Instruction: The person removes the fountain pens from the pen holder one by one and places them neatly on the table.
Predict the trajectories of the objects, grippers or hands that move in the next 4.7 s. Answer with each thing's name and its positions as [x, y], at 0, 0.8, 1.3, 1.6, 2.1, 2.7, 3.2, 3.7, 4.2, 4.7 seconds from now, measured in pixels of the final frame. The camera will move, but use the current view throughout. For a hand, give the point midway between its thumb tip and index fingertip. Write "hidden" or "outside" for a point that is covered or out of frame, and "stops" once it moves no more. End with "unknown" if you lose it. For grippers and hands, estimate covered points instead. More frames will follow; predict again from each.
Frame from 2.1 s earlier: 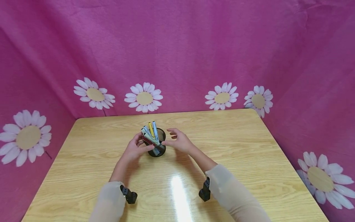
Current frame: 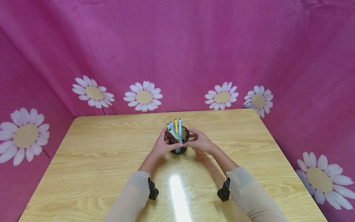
pale green fountain pen: [175, 136] [176, 136] [176, 136] [176, 136] [176, 136] [175, 135] [174, 135] [175, 134] [178, 134] [181, 130]
right hand: [187, 136] [192, 129] [188, 126] [184, 127] [177, 129] [175, 131] [176, 133] [176, 133] [178, 128] [182, 121]

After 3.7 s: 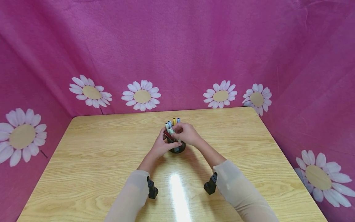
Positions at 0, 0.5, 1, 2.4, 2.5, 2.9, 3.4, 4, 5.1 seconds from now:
pale green fountain pen: [173, 133] [177, 133] [179, 129] [186, 120] [187, 119] [191, 119] [195, 120] [199, 126] [199, 136]
right hand: [175, 132] [176, 127] [180, 121] [187, 109] [188, 109] [192, 109] [196, 110] [200, 115] [199, 125]

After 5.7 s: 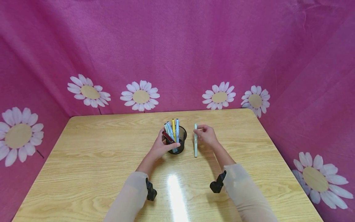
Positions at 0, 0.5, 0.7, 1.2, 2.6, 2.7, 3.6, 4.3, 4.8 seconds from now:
pale green fountain pen: [196, 141] [195, 143] [195, 143] [196, 145] [197, 146] [197, 146] [196, 147] [194, 149] [194, 149]
right hand: [197, 128] [196, 131] [195, 131] [195, 133] [195, 135] [195, 135] [194, 136] [195, 134] [195, 130]

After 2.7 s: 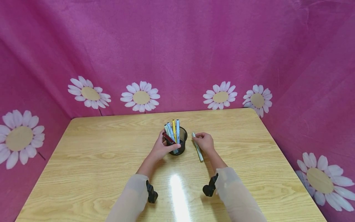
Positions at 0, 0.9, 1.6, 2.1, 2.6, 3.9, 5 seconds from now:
right hand: [196, 136] [195, 136] [195, 135] [195, 131] [194, 127] [182, 128] [173, 135]

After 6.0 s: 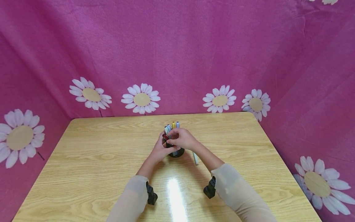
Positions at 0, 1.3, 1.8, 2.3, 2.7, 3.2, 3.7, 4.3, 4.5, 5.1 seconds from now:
dark red fountain pen: [167, 139] [169, 138] [175, 135] [178, 131] [179, 128] [183, 125] [189, 123] [195, 127] [197, 129] [202, 135]
right hand: [170, 138] [170, 135] [174, 129] [178, 121] [180, 117] [184, 113] [189, 112] [196, 115] [197, 117] [202, 122]

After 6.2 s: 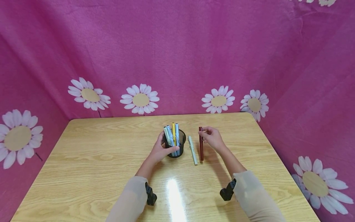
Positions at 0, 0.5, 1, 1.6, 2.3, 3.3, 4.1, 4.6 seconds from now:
dark red fountain pen: [201, 144] [201, 145] [200, 146] [200, 148] [198, 148] stops
right hand: [201, 130] [200, 132] [199, 133] [199, 134] [198, 135] [197, 137] stops

